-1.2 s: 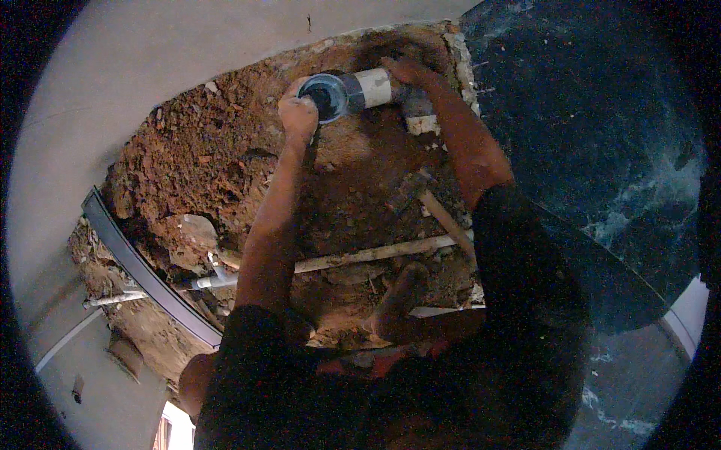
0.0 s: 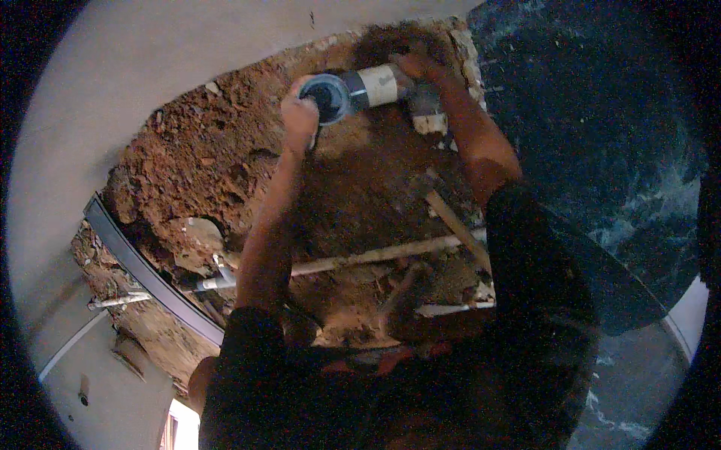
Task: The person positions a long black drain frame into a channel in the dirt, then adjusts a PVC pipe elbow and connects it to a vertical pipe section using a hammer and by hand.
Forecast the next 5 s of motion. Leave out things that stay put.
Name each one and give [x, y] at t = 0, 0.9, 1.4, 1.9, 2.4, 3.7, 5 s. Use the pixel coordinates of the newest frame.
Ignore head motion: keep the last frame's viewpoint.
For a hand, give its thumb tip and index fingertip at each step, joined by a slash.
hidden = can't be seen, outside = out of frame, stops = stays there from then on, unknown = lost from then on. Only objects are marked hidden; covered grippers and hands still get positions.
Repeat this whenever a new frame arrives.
grey and white PVC elbow pipe assembly: [372, 87] [373, 89] [375, 92] [398, 94] [382, 90] [375, 83] [378, 91]
left hand: [307, 100]/[314, 81] [316, 92]/[321, 77] [339, 85]/[325, 57] [369, 105]/[352, 70] [354, 100]/[334, 73] [349, 99]/[331, 73] [304, 84]/[301, 79]
right hand: [394, 58]/[396, 55] [455, 183]/[459, 166] [448, 207]/[454, 196] [416, 68]/[420, 67] [374, 67]/[379, 69] [379, 68]/[383, 67] [457, 234]/[456, 220]

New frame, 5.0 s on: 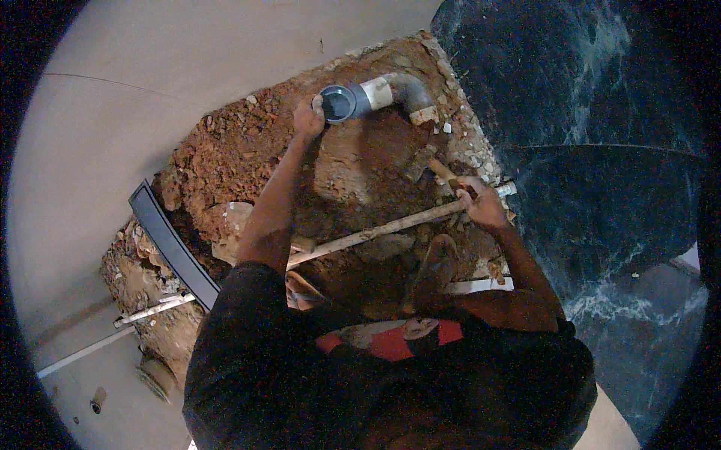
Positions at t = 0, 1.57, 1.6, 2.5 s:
flat grey-brown stone: [386, 245] [386, 245] [386, 245] [408, 144]
left hand: [319, 98]/[316, 97] [248, 131]/[250, 110] [248, 138]/[251, 115] [231, 22]/outside
right hand: [462, 192]/[459, 180] [414, 222]/[410, 204] [410, 227]/[404, 209] [424, 157]/[432, 125]

